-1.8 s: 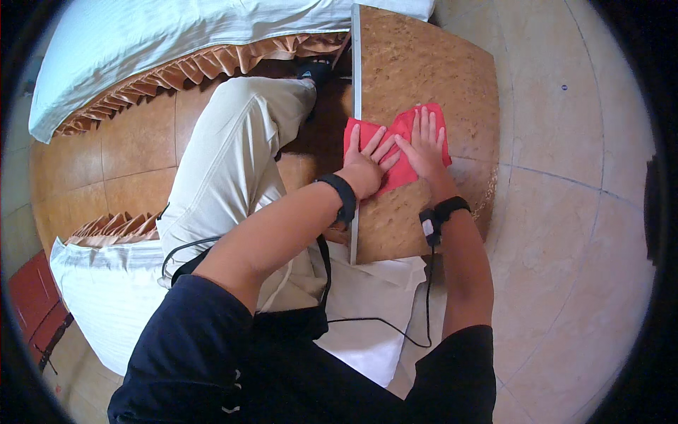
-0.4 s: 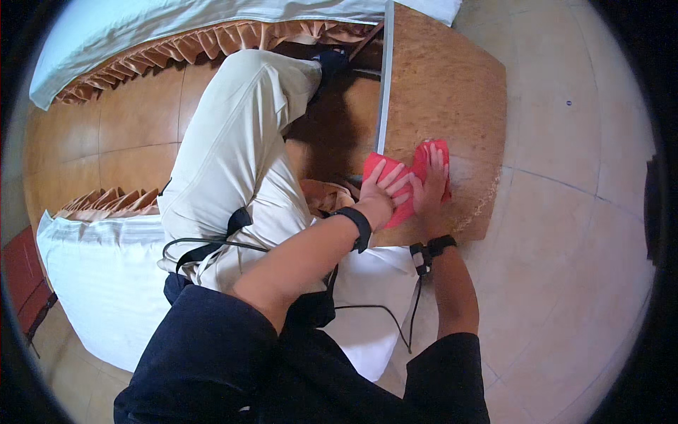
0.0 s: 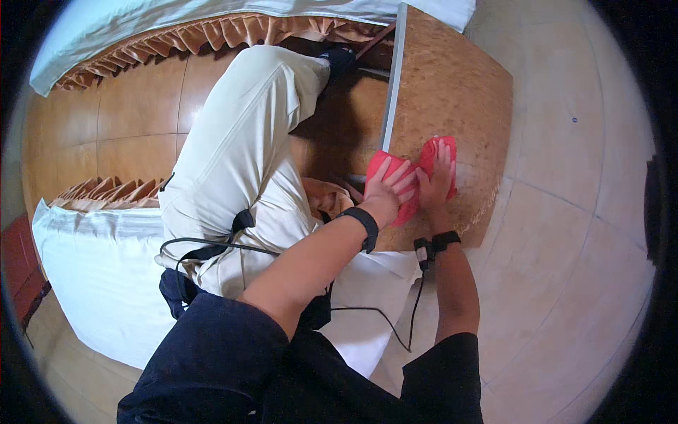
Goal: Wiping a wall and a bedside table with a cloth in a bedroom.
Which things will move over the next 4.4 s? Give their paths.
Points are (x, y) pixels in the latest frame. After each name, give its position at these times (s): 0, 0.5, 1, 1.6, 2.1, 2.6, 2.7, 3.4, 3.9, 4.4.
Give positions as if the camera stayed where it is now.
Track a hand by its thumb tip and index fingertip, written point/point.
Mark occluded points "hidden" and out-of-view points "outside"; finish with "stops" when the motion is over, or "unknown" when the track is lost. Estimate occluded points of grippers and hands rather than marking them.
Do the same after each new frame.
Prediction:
red cleaning cloth: (413, 178) (418, 163) (419, 141) (420, 119) (423, 107) (426, 96) (426, 95) (431, 91) (431, 87) (432, 82)
left hand: (382, 223)/(410, 194) (389, 209)/(419, 174) (386, 192)/(416, 151) (408, 154)/(420, 125) (412, 133)/(424, 108) (413, 121)/(426, 99) (413, 119)/(426, 97) (421, 111)/(432, 87) (422, 107)/(434, 83) (424, 101)/(438, 78)
right hand: (416, 169)/(436, 143) (423, 147)/(443, 123) (424, 119)/(446, 100) (431, 95)/(452, 83) (434, 82)/(456, 73) (437, 73)/(458, 65) (438, 72)/(459, 64) (439, 66)/(460, 56) (439, 61)/(460, 52) (442, 53)/(458, 42)

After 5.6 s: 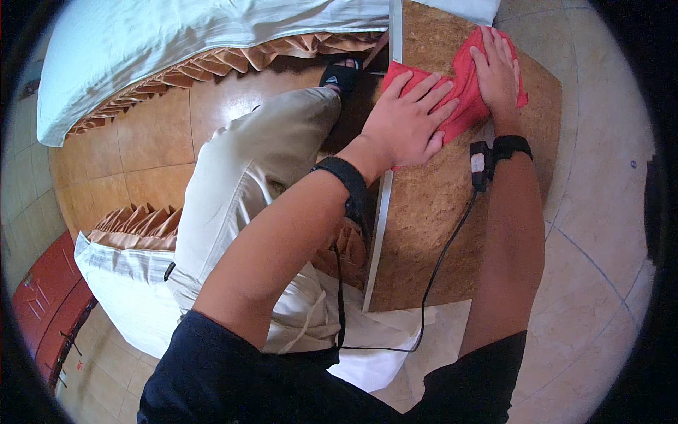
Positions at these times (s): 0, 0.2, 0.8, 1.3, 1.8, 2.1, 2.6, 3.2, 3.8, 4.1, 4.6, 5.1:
red cleaning cloth: (456, 100) (456, 98) (453, 100) (447, 130) (428, 208) (424, 215) (427, 215) (436, 205) (444, 200) stops
left hand: (442, 135)/(454, 101) (441, 133)/(455, 99) (437, 129)/(450, 95) (435, 148)/(452, 127) unknown
right hand: (471, 47)/(485, 25) (471, 47)/(484, 23) (470, 63)/(487, 43) (469, 136)/(486, 115) (455, 212)/(477, 203) (452, 198)/(477, 192) (449, 190)/(473, 176) (461, 160)/(486, 147) (473, 140)/(497, 133) stops

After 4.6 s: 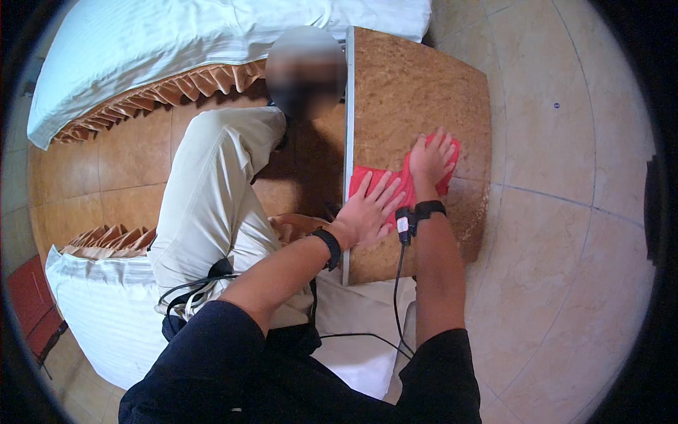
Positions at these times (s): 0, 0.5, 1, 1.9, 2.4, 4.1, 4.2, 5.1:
left hand: (392, 224)/(403, 193) (385, 233)/(398, 210) (388, 229)/(403, 202) (392, 225)/(400, 196) (396, 222)/(410, 199) (397, 232)/(402, 210) stops

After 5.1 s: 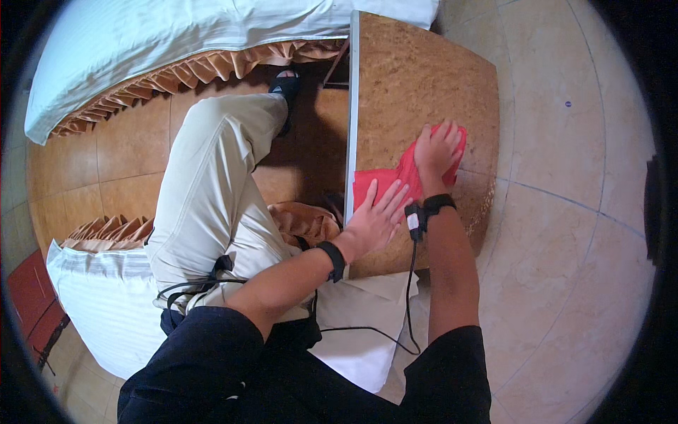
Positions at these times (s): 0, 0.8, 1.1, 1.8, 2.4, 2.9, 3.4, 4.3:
red cleaning cloth: (408, 178) (397, 170) (401, 185) (399, 233) (408, 216) (409, 205) (406, 204) (387, 210)
left hand: (400, 225)/(408, 198) (401, 224)/(410, 200) (393, 232)/(410, 216) (377, 250)/(392, 248) (384, 249)/(400, 238) (387, 245)/(407, 230) (385, 241)/(403, 228) (344, 236)/(369, 233)
right hand: (427, 127)/(449, 120) (388, 130)/(400, 102) (393, 155)/(403, 129) (416, 229)/(436, 219) (423, 190)/(443, 174) (429, 166)/(448, 151) (426, 169)/(445, 155) (402, 184)/(424, 174)

